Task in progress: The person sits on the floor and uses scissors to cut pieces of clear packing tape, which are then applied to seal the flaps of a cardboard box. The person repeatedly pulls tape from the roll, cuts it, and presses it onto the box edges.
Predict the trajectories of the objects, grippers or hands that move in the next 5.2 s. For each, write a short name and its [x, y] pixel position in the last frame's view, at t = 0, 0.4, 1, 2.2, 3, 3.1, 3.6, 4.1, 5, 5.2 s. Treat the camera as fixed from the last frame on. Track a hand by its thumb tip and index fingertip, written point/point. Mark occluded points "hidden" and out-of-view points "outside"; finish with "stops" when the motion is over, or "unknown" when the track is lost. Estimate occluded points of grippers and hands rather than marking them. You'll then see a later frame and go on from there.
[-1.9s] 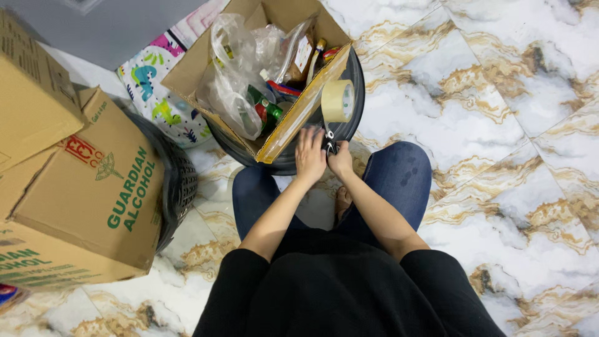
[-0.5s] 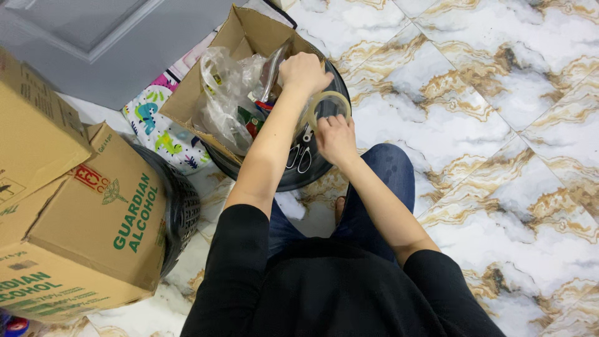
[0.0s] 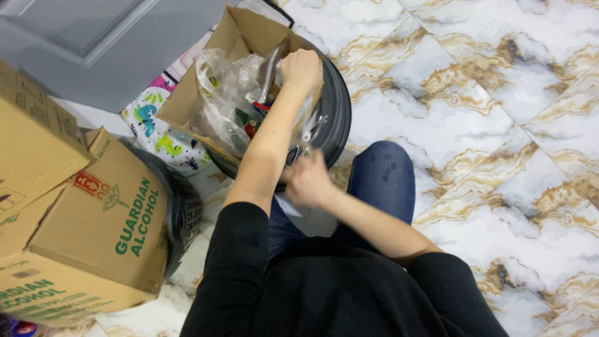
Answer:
roll of clear packing tape: [296, 170] [282, 173] [283, 182] [296, 187] [255, 193] [254, 190] [252, 188] [242, 185] [248, 186] [249, 180]
left hand: [313, 66]/[310, 69] [320, 80]/[300, 78] [299, 101]/[295, 99] [296, 102]/[297, 98] [297, 131]/[274, 124] [288, 137]/[274, 128] [268, 135]/[261, 116] [237, 191]/[237, 185] [226, 194]/[232, 185] [226, 187]/[230, 182]
right hand: [292, 186]/[291, 174] [281, 204]/[279, 193] [281, 209]/[284, 202] [294, 211]/[293, 206] [254, 217]/[248, 211] [252, 213]/[240, 206] [244, 213]/[235, 204] [243, 218]/[231, 212] [240, 174]/[246, 164] [243, 169]/[248, 164]

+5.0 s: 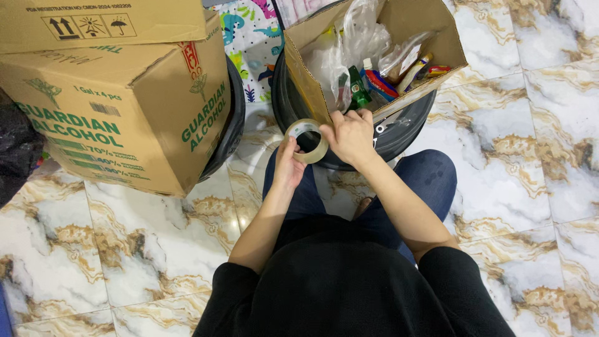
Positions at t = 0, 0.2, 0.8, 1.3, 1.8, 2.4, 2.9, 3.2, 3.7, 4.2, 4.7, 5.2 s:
roll of clear packing tape: [306, 141] [307, 137] [290, 110] [290, 109] [292, 109] [293, 104] [292, 104] [277, 86] [280, 80] [277, 78] [277, 67] [267, 52]
open cardboard box of groceries: [373, 58] [376, 58] [376, 62] [376, 55] [376, 51] [373, 51] [372, 53] [371, 56] [373, 59] [370, 50] [362, 48] [359, 37]
left hand: [290, 137]/[297, 132] [290, 131]/[294, 129] [267, 101]/[278, 95] [266, 111]/[269, 105] [268, 113]/[269, 107] [269, 109]/[270, 99] [267, 103]/[270, 92] [261, 94]/[258, 86] [252, 82]/[254, 74] [250, 84]/[253, 75] [273, 95]/[272, 97] [328, 101]/[319, 122]
right hand: [324, 126]/[335, 121] [330, 123]/[337, 122] [330, 124]/[336, 125] [320, 101]/[336, 74] [312, 82]/[325, 72] [307, 67]/[321, 62] [331, 123]/[337, 113] [330, 126]/[332, 120] [329, 127]/[330, 121] [287, 59]/[294, 38] [276, 51]/[278, 44] [267, 27]/[266, 25]

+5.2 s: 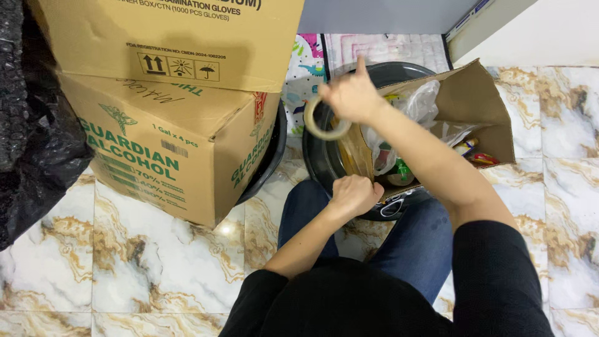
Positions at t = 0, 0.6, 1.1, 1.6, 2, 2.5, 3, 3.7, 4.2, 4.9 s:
roll of clear packing tape: [328, 117] [337, 64] [343, 55] [356, 65] [351, 77] [367, 71] [430, 60] [436, 54] [443, 51] [437, 26]
open cardboard box of groceries: [425, 133] [423, 135] [424, 134] [428, 141] [430, 151] [429, 150] [415, 153] [411, 140] [412, 137] [412, 133]
left hand: [379, 184]/[363, 197] [376, 186]/[361, 199] [370, 140]/[346, 131] [364, 131]/[346, 95] [358, 130]/[341, 94] [351, 134]/[351, 100] [354, 123]/[356, 105] [395, 88]/[377, 75] [425, 43]/[412, 46] [420, 48]/[414, 18]
right hand: [335, 95]/[334, 91] [326, 62]/[309, 58] [335, 52]/[320, 47] [356, 47]/[354, 39] [363, 73]/[366, 62] [380, 62]/[363, 45] [443, 48]/[433, 35] [440, 39]/[425, 31] [449, 34]/[455, 16] [449, 48]/[448, 43]

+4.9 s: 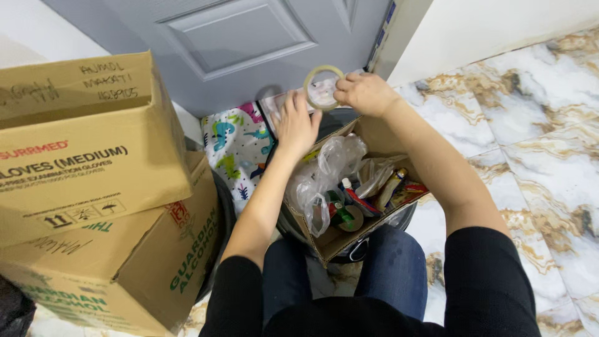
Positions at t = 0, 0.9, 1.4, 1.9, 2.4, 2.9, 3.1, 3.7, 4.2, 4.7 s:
roll of clear packing tape: [325, 88] [357, 76] [390, 78] [393, 88] [396, 92] [392, 90] [390, 89] [427, 141] [427, 146] [441, 185]
open cardboard box of groceries: [348, 189] [353, 180] [351, 181] [346, 180] [341, 176] [338, 175] [337, 175] [334, 175] stops
left hand: [318, 113]/[300, 92] [307, 147]/[309, 141] [305, 142]/[306, 137] [319, 137]/[323, 122] [336, 116]/[337, 109] [363, 102]/[376, 94] [364, 99]/[370, 96] [360, 98]/[363, 93] [364, 101]/[369, 105] [355, 101]/[365, 106]
right hand: [346, 101]/[343, 97] [381, 78]/[375, 77] [416, 82]/[408, 82] [413, 102]/[407, 90] [402, 116]/[403, 105] [392, 112]/[398, 102] [398, 109]/[399, 104] [437, 162]/[440, 153] [426, 169]/[438, 163] [439, 209]/[453, 194]

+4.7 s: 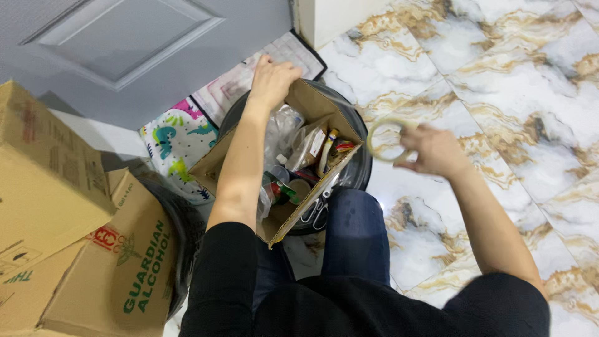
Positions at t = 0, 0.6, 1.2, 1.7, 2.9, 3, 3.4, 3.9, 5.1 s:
roll of clear packing tape: [389, 140] [389, 146] [373, 165] [374, 191] [319, 223] [319, 226] [331, 231] [337, 225] [279, 257]
open cardboard box of groceries: [281, 159] [274, 159] [269, 159] [268, 157] [276, 150] [278, 151] [285, 156] [287, 158] [287, 143]
left hand: [283, 77]/[295, 79] [338, 115]/[340, 119] [344, 130]/[344, 131] [352, 139]/[349, 140] [354, 124]/[352, 123] [367, 130]/[355, 125] [329, 248]/[324, 232] [346, 248]/[337, 243] [302, 268]/[287, 260]
right hand: [393, 165]/[402, 146] [401, 170]/[403, 161] [374, 191]/[385, 183] [377, 215]/[384, 206] [328, 247]/[332, 236] [327, 253]/[333, 238] [346, 250]/[345, 240] [364, 170]/[337, 155] [359, 145]/[346, 142]

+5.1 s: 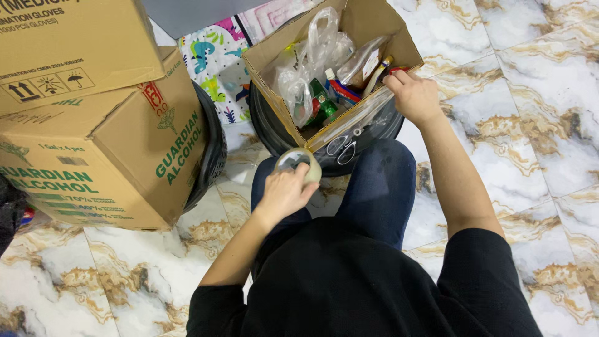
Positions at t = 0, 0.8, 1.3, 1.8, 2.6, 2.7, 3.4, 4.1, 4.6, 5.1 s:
roll of clear packing tape: [298, 168] [265, 167] [266, 166] [255, 149] [254, 137] [255, 137] stops
black-and-white handled scissors: [354, 137] [354, 137] [354, 137] [354, 137] [354, 137] [354, 137] [354, 137] [353, 141] [351, 148] [346, 189]
left hand: [316, 185]/[303, 174] [291, 181]/[274, 179] [291, 181]/[276, 180] [278, 167]/[266, 163] [275, 156]/[263, 153] [275, 157]/[263, 154] [277, 152]/[264, 149] stops
right hand: [398, 88]/[388, 83] [397, 85]/[386, 81] [339, 131]/[328, 108] [307, 152]/[308, 128] [280, 150]/[273, 118] [276, 136]/[273, 105] [332, 174]/[335, 166] [328, 154]/[348, 148] [333, 160]/[355, 157] [362, 220]/[357, 195]

